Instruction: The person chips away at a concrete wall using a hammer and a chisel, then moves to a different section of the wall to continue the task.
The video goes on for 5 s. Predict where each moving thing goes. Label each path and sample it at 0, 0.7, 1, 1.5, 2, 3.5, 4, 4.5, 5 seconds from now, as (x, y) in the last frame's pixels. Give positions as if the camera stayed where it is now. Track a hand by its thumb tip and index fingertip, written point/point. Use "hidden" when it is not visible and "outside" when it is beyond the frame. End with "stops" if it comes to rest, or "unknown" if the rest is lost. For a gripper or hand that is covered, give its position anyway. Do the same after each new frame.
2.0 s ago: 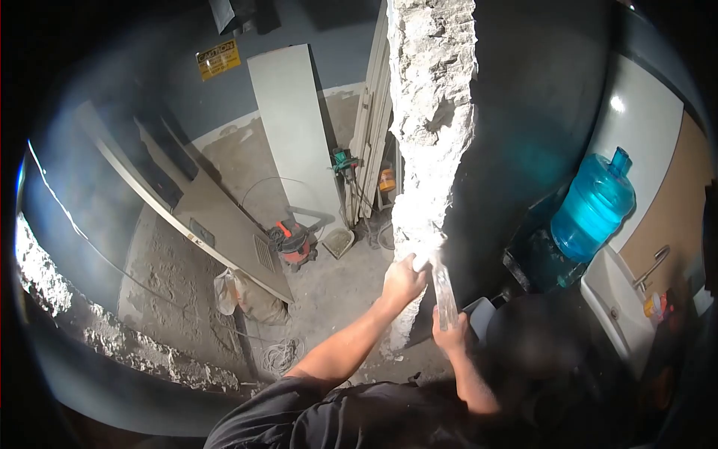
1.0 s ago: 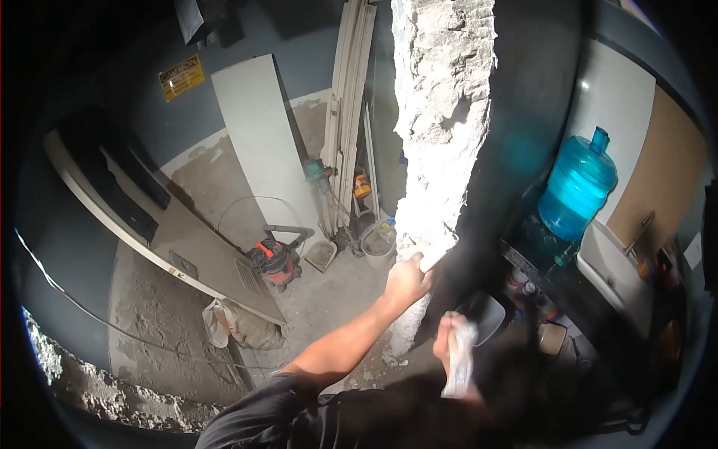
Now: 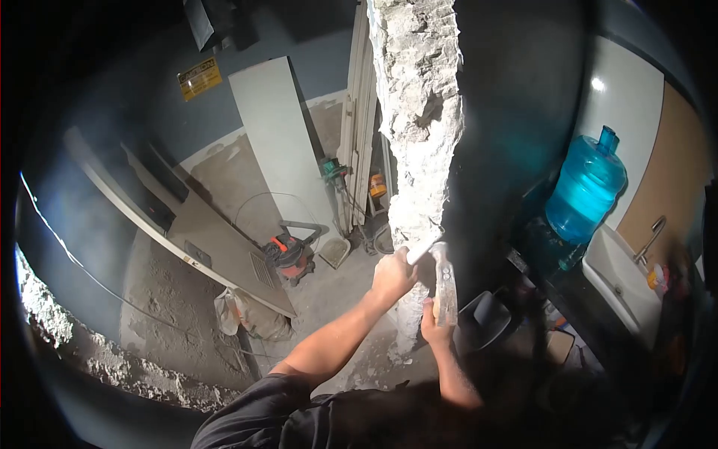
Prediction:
claw hammer with wooden handle: (443, 294) (445, 292) (446, 289) (434, 281) (427, 365) (392, 208) (398, 183) (432, 217) (399, 207)
chisel with white handle: (420, 249) (415, 247) (412, 246) (407, 246) (347, 367) (389, 214) (379, 212) (391, 217) (391, 218)
left hand: (414, 266)/(405, 258) (408, 256)/(399, 258) (406, 257)/(396, 258) (402, 255)/(392, 259) (341, 382)/(339, 378) (386, 227)/(384, 227) (378, 224)/(374, 234) (391, 230)/(389, 237) (393, 229)/(382, 239)
right hand: (426, 309)/(426, 304) (424, 297)/(426, 287) (428, 299)/(426, 296) (417, 297)/(425, 303) (431, 375)/(437, 378) (389, 259)/(410, 260) (402, 232)/(428, 226) (426, 269)/(448, 277) (416, 239)/(440, 235)

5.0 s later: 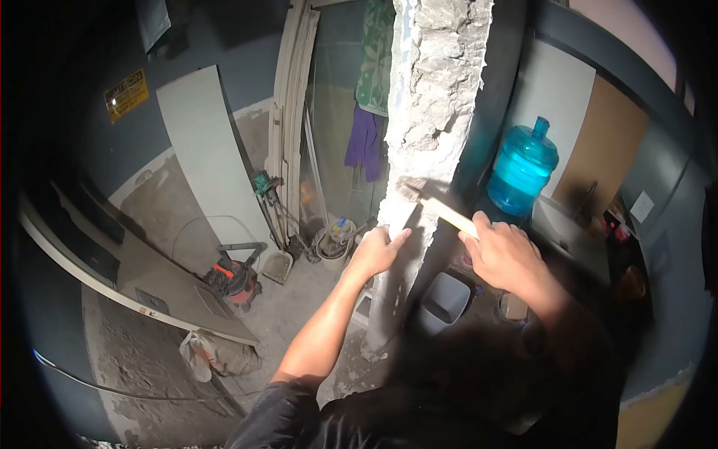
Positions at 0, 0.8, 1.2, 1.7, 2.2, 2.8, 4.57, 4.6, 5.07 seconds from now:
claw hammer with wooden handle: (444, 211) (455, 171) (481, 193) (505, 236) (490, 233) (498, 250) (471, 323) (469, 326) (482, 349)
chisel with white handle: (399, 221) (402, 216) (394, 224) (410, 221) (377, 227) (412, 230) (387, 350) (377, 357) (401, 442)
left hand: (408, 232)/(389, 243) (409, 234)/(389, 246) (402, 238)/(393, 236) (405, 241)/(392, 241) (392, 246)/(389, 254) (413, 249)/(404, 247) (384, 361)/(373, 362) (378, 369)/(366, 371) (409, 433)/(412, 435)
right hand: (468, 235)/(483, 229) (470, 211)/(485, 203) (487, 233)/(500, 225) (492, 260)/(506, 246) (491, 263)/(505, 252) (488, 276)/(503, 259) (472, 337)/(481, 340) (471, 340)/(480, 343) (495, 350)/(498, 349)

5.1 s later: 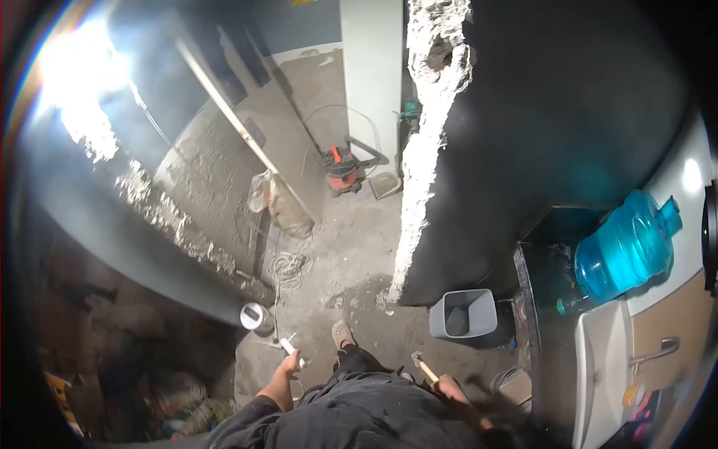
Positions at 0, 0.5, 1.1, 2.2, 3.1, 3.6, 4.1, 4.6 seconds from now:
claw hammer with wooden handle: (427, 370) (430, 381) (438, 377) (402, 274) (376, 113) (347, 87) (347, 60) (331, 77)
chisel with white handle: (291, 350) (340, 377) (341, 319) (393, 149) (389, 116) (387, 116) (387, 111) (379, 102)
left hand: (301, 350)/(305, 358) (339, 391)/(336, 389) (343, 332)/(341, 330) (381, 158)/(389, 149) (373, 124)/(377, 125) (372, 121)/(382, 121) (372, 115)/(381, 118) (361, 113)/(373, 117)
right hand: (433, 384)/(438, 387) (438, 395)/(438, 392) (438, 391)/(446, 391) (380, 277)/(380, 284) (356, 137)/(373, 144) (332, 114)/(336, 119) (325, 95)/(335, 104) (304, 113)/(319, 118)

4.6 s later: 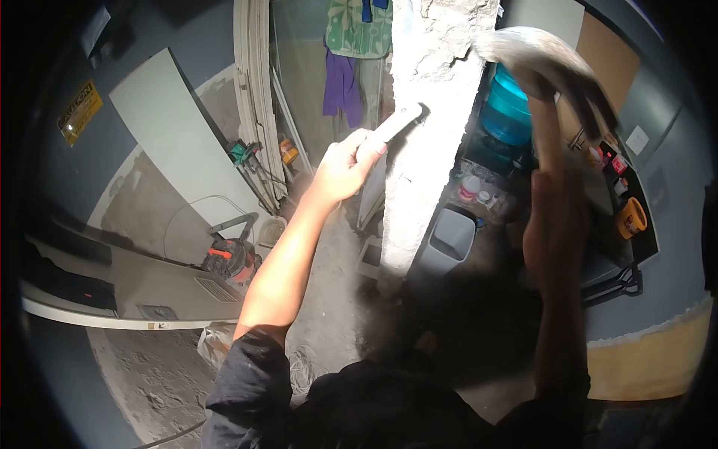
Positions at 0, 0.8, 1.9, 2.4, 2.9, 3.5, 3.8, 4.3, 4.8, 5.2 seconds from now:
claw hammer with wooden handle: (545, 123) (458, 216) (457, 277) (498, 249) (475, 231) (425, 264) (419, 278) (311, 309) (307, 284) (303, 260)
chisel with white handle: (390, 128) (374, 254) (412, 409) (372, 286) (341, 265) (312, 245) (306, 239) (341, 184) (313, 201) (323, 184)
left hand: (388, 151)/(382, 150) (377, 267)/(368, 279) (416, 407)/(422, 415) (383, 298)/(382, 305) (315, 374)/(313, 360) (311, 254)/(309, 258) (306, 239)/(300, 240) (335, 185)/(331, 184) (306, 199)/(306, 199) (315, 182)/(323, 182)
right hand: (537, 174)/(545, 169) (465, 233)/(473, 218) (465, 281)/(468, 279) (474, 250)/(477, 252) (454, 218)/(454, 236) (419, 273)/(422, 265) (422, 286)/(426, 287) (300, 302)/(296, 311) (249, 295)/(249, 296) (239, 260)/(242, 259)

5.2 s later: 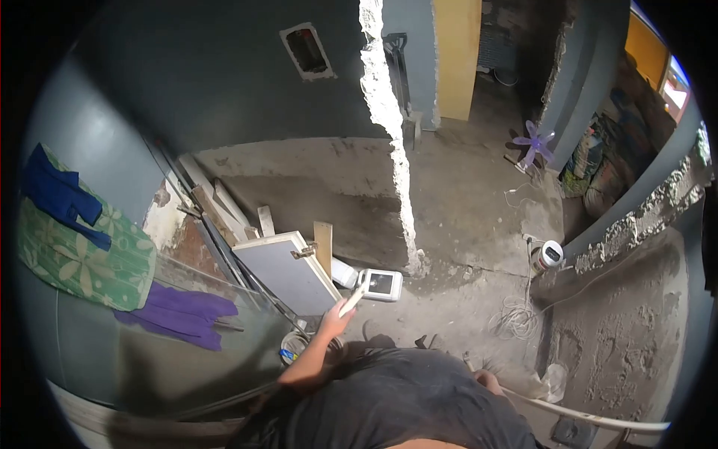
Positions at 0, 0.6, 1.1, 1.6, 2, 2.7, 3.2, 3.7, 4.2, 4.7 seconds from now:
claw hammer with wooden handle: (460, 288) (432, 290) (390, 259) (381, 247) (360, 257) (374, 255) (381, 263) (398, 207) (382, 207) (398, 242)
chisel with white handle: (353, 300) (353, 157) (361, 154) (361, 151) (359, 152) (358, 158) (360, 156) (361, 150) (360, 152) (355, 157)
left hand: (354, 310)/(349, 302) (348, 167)/(341, 165) (353, 163)/(346, 165) (351, 158)/(344, 162) (352, 159)/(346, 160) (350, 164)/(342, 165) (352, 164)/(345, 165) (353, 159)/(347, 159) (354, 158)/(350, 158) (355, 164)/(347, 163)
right hand: (476, 378)/(473, 377) (407, 297)/(410, 302) (375, 263)/(383, 265) (378, 230)/(382, 239) (356, 231)/(364, 241) (360, 261)/(377, 266) (376, 231)/(383, 238) (384, 229)/(388, 231) (382, 227)/(388, 226) (385, 259)/(395, 262)

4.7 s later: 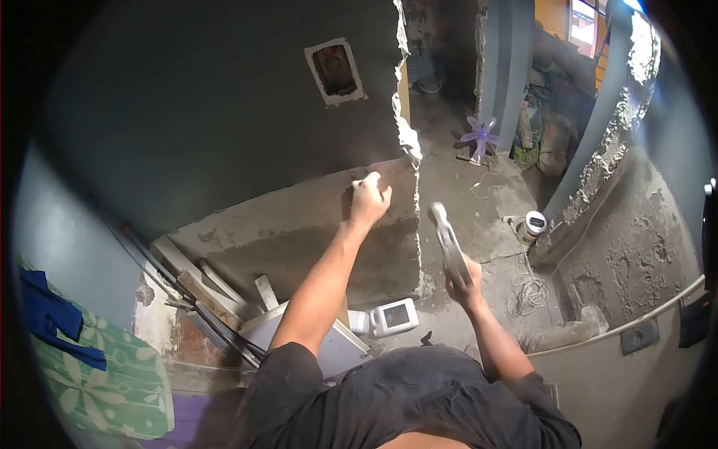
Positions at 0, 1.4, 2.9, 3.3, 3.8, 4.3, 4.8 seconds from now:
claw hammer with wooden handle: (452, 249) (465, 296) (485, 316) (489, 313) (466, 263) (431, 216) (421, 209)
chisel with white handle: (389, 180) (398, 233) (411, 237) (424, 238) (395, 175) (383, 174) (383, 173)
left hand: (393, 187)/(382, 188) (396, 246)/(390, 231) (406, 246)/(404, 240) (421, 246)/(417, 237) (389, 185)/(386, 176) (381, 184)/(374, 181) (380, 185)/(374, 182)
right hand: (446, 270)/(455, 268) (458, 307)/(463, 317) (481, 326)/(482, 340) (482, 323)/(483, 337) (465, 280)/(470, 278) (439, 231)/(447, 234) (428, 238)/(438, 240)

